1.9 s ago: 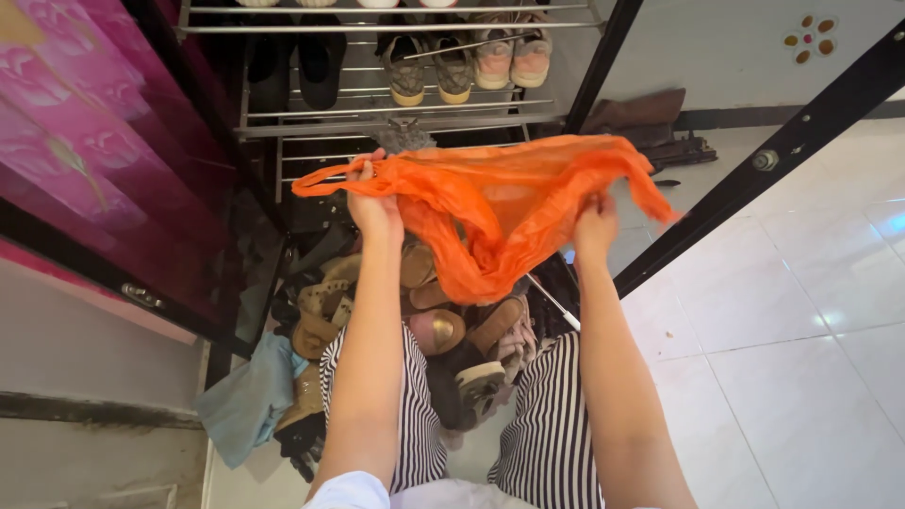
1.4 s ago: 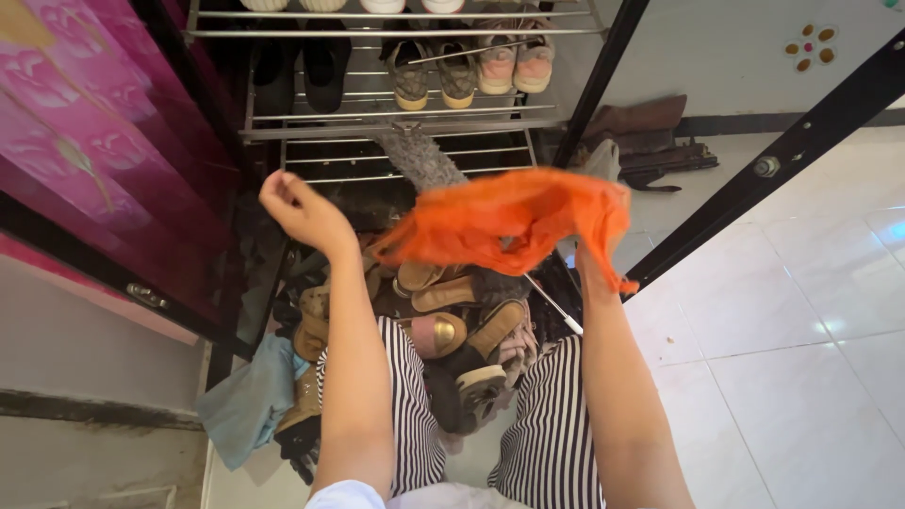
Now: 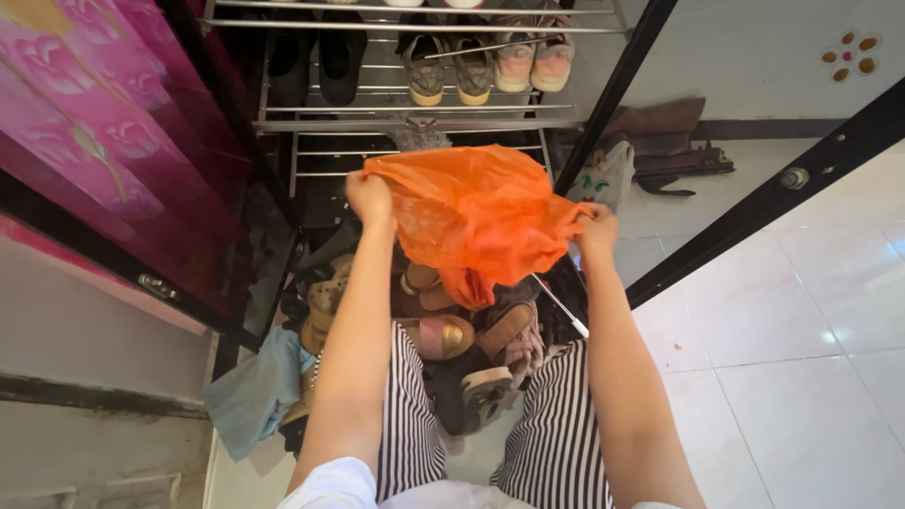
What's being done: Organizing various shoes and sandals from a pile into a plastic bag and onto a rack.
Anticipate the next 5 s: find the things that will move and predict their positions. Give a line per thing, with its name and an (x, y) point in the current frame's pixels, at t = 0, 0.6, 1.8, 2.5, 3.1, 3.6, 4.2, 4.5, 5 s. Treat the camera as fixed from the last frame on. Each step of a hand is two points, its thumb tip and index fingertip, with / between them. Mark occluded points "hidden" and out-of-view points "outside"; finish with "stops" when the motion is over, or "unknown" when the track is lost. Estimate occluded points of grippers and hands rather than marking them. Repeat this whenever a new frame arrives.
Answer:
orange plastic bag: (474, 216) (469, 199) (479, 239) (476, 236) (459, 218) (474, 216) (487, 217) (475, 225) (421, 240)
left hand: (372, 172)/(375, 172) (358, 192)/(312, 161) (446, 166)/(441, 173) (410, 154)/(439, 161) (326, 149)/(350, 161) (364, 174)/(346, 168) (462, 224)/(438, 122) (406, 197)/(393, 187) (307, 169)/(289, 162)
right hand: (578, 216)/(574, 206) (593, 194)/(598, 164) (485, 208)/(509, 174) (479, 226)/(492, 195) (509, 214)/(518, 189) (526, 203)/(502, 189) (477, 237)/(460, 216) (462, 257)/(440, 230) (468, 269)/(449, 254)

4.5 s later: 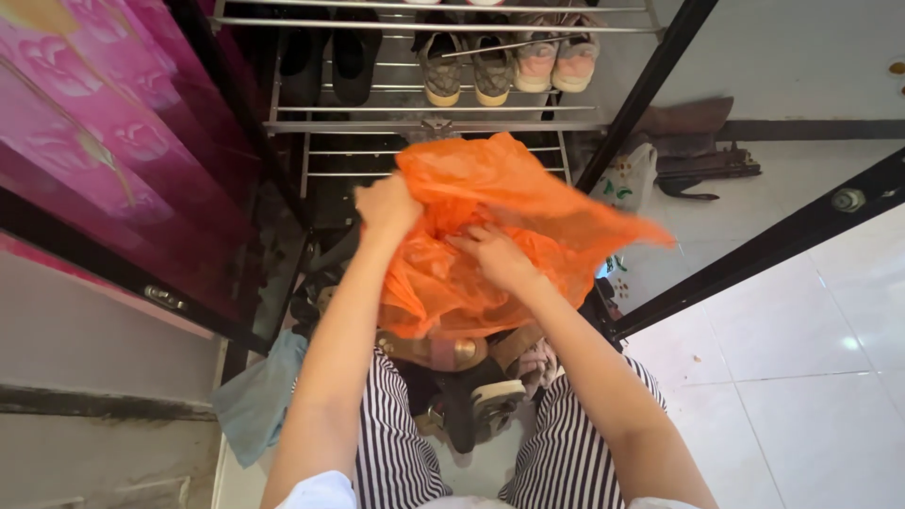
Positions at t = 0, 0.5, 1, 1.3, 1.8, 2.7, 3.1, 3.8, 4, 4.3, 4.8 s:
orange plastic bag: (488, 233) (430, 247) (433, 252) (438, 269) (438, 252) (394, 213) (396, 231) (422, 247) (414, 235) (413, 211) (406, 208)
pink flat shoe with gold toe: (433, 349) (433, 349) (433, 349) (433, 349) (433, 349) (433, 349) (433, 349) (469, 336) (489, 305) (521, 276) (581, 204)
left hand: (415, 202)/(402, 190) (312, 170)/(293, 162) (317, 192)/(314, 191) (326, 225)/(324, 226) (417, 238)/(416, 209) (351, 234)/(344, 229) (366, 207)/(349, 208) (426, 209)/(448, 170) (401, 192)/(422, 157) (387, 181)/(399, 155) (384, 167)/(374, 144)
right hand: (473, 267)/(450, 238) (479, 279)/(459, 262) (471, 279)/(467, 255) (457, 266)/(462, 242) (429, 291)/(426, 247) (484, 229)/(483, 194) (473, 302)/(472, 281) (468, 357)/(472, 345) (497, 321)/(502, 313) (560, 287)/(562, 275) (634, 246)/(627, 221)

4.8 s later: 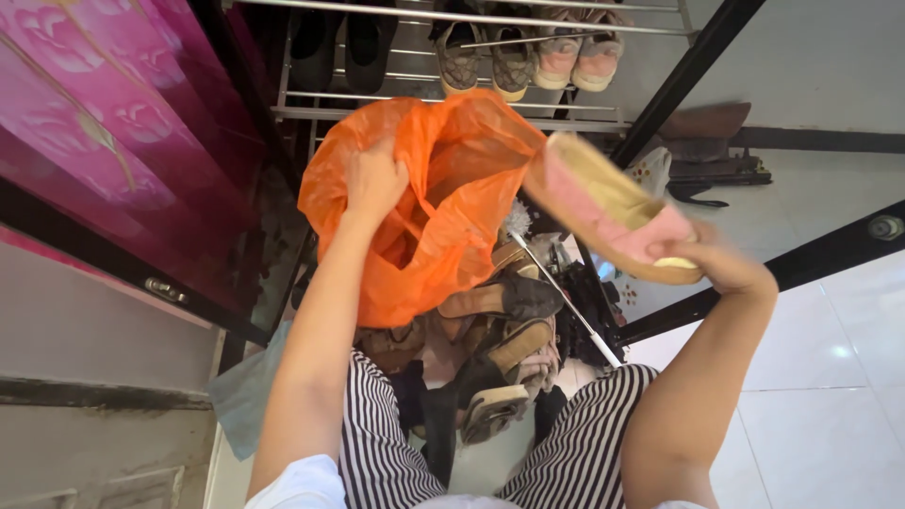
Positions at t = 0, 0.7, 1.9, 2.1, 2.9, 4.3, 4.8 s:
orange plastic bag: (420, 202) (389, 247) (370, 231) (376, 228) (375, 233) (365, 246) (364, 246)
pink flat shoe with gold toe: (615, 209) (436, 232) (369, 208) (369, 200) (369, 200) hidden (349, 244)
dark mule sandal with tan insole: (499, 300) (499, 300) (499, 300) (499, 300) (491, 287) (333, 247) (316, 284)
left hand: (400, 159)/(390, 135) (322, 120)/(321, 123) (285, 150)/(278, 153) (285, 150)/(277, 142) (405, 237)/(399, 217) (355, 191)/(360, 147) (352, 232)/(351, 224)
right hand: (656, 252)/(648, 226) (494, 262)/(494, 236) (403, 261)/(414, 219) (421, 249)/(421, 230) (502, 307)/(504, 270) (386, 226)/(397, 223) (384, 267)/(391, 263)

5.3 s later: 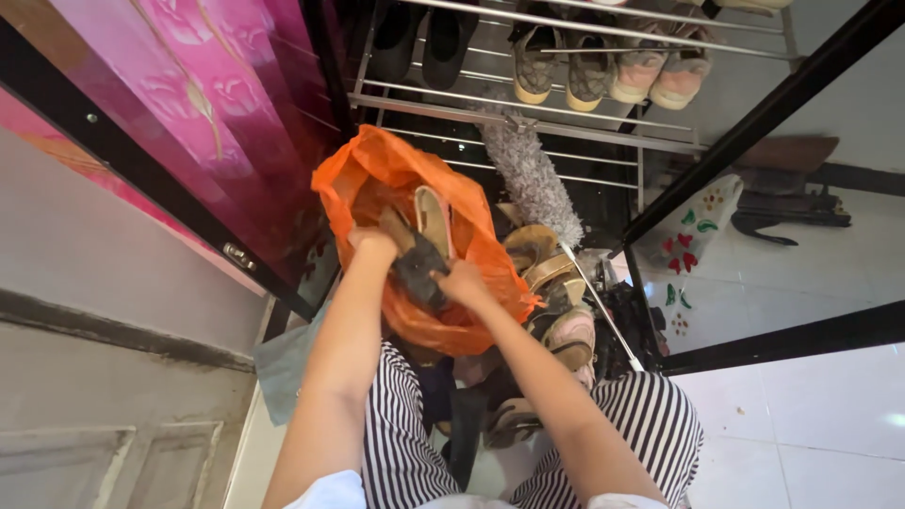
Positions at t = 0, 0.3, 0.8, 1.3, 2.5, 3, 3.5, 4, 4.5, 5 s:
orange plastic bag: (420, 238) (433, 239) (425, 236) (423, 239) (422, 242) (426, 242) (409, 263) (425, 250) (445, 244) (441, 241)
pink flat shoe with gold toe: (434, 226) (434, 226) (434, 226) (434, 241) (450, 254) (453, 263) (419, 248) stops
pair of brown flip-flops: (530, 250) (530, 250) (530, 250) (530, 253) (570, 270) (557, 227) (463, 256) (445, 236) (437, 226) (435, 216)
left hand: (397, 242)/(386, 220) (391, 256)/(396, 249) (384, 252)/(397, 241) (446, 274)/(453, 254) (458, 254)/(482, 218) (423, 233)/(411, 218) (330, 167)/(314, 128) (336, 184)/(330, 185) (374, 149)/(364, 156) (371, 146)/(361, 152)
right hand: (430, 274)/(447, 267) (429, 262)/(443, 262) (469, 259)/(464, 260) (541, 285)/(530, 259) (586, 266)/(599, 247) (589, 234)/(598, 218) (499, 254)/(505, 244) (467, 248)/(486, 235) (419, 246)/(447, 236) (455, 232)/(454, 218)

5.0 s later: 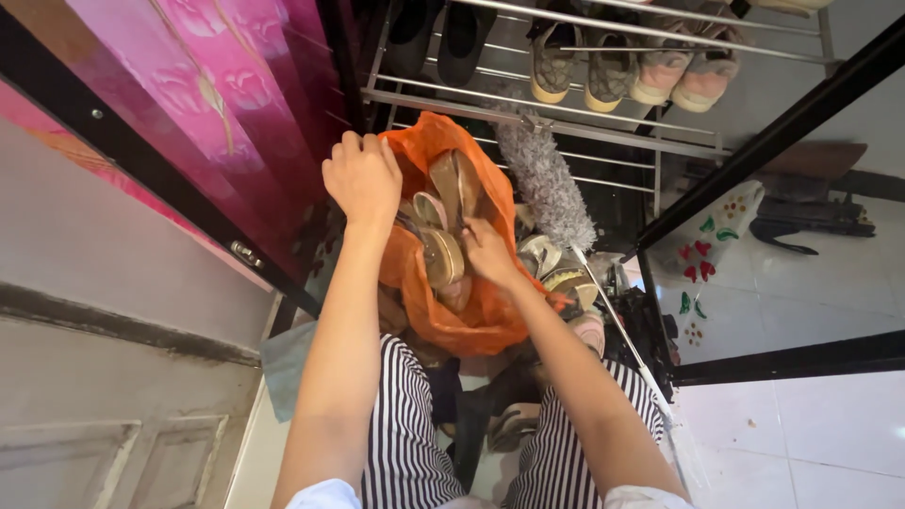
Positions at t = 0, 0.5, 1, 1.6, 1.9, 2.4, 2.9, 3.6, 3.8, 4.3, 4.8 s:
orange plastic bag: (452, 240) (454, 243) (457, 239) (465, 246) (465, 246) (453, 243) (442, 247) (446, 233) (443, 217) (451, 204) (456, 224)
pair of brown flip-flops: (451, 218) (474, 222) stops
brown thick-soled sandal: hidden hidden (390, 284) (405, 279) (406, 275) (419, 236) (421, 235) (392, 248) stops
left hand: (385, 141)/(374, 147) (382, 156)/(370, 158) (409, 155)/(408, 145) (438, 138)/(429, 120) (429, 137)/(418, 118) (403, 180)/(363, 136) (368, 240)/(353, 238) (343, 177)/(344, 185) (329, 158)/(332, 166) (316, 145)/(319, 146) (337, 174)/(333, 179)
right hand: (466, 230)/(465, 216) (507, 231)/(535, 213) (519, 266)/(524, 264) (396, 306)/(409, 330) (406, 273)/(414, 282) (430, 257)/(449, 236) (459, 243)/(493, 228) (534, 219)/(535, 207) (534, 190)/(531, 174) (570, 139)/(567, 119) (570, 191)/(576, 183)

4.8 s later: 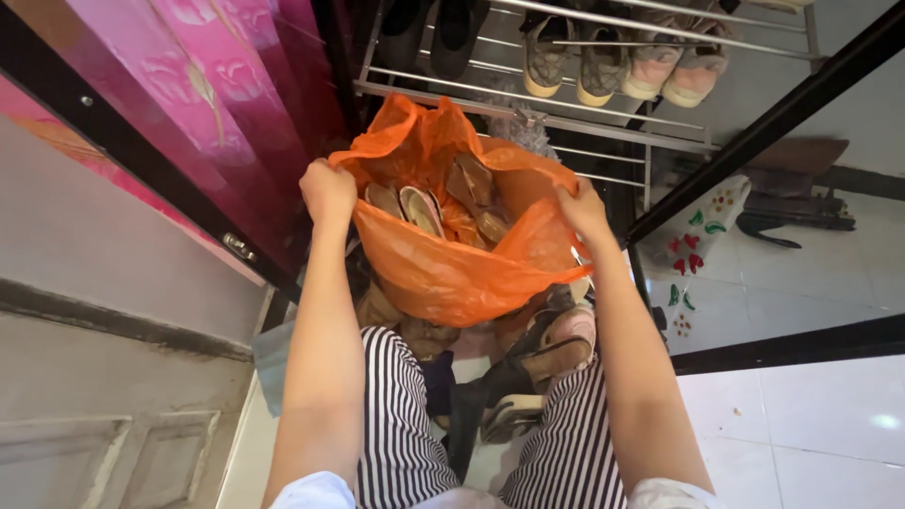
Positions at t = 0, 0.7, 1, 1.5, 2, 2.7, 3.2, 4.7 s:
dark mule sandal with tan insole: (534, 368) (534, 368) (531, 371) (544, 360) (572, 265) (471, 223) (473, 234) (474, 227)
gray sandal with cream sole: (512, 416) (512, 416) (512, 416) (512, 416) (512, 416) (512, 416) (512, 416) (525, 382)
left hand: (339, 165)/(335, 170) (380, 179)/(349, 168) (462, 218)/(433, 202) (466, 296)/(475, 290) (470, 297)/(471, 286) (484, 311)/(461, 303) (441, 308)/(418, 279) (488, 399)/(468, 370)
right hand: (567, 183)/(573, 175) (547, 343)/(549, 333) (545, 367)/(541, 348) (562, 342)/(557, 327) (603, 267)/(591, 257) (485, 233)/(488, 228) (492, 257)/(496, 247) (550, 360)/(548, 347)

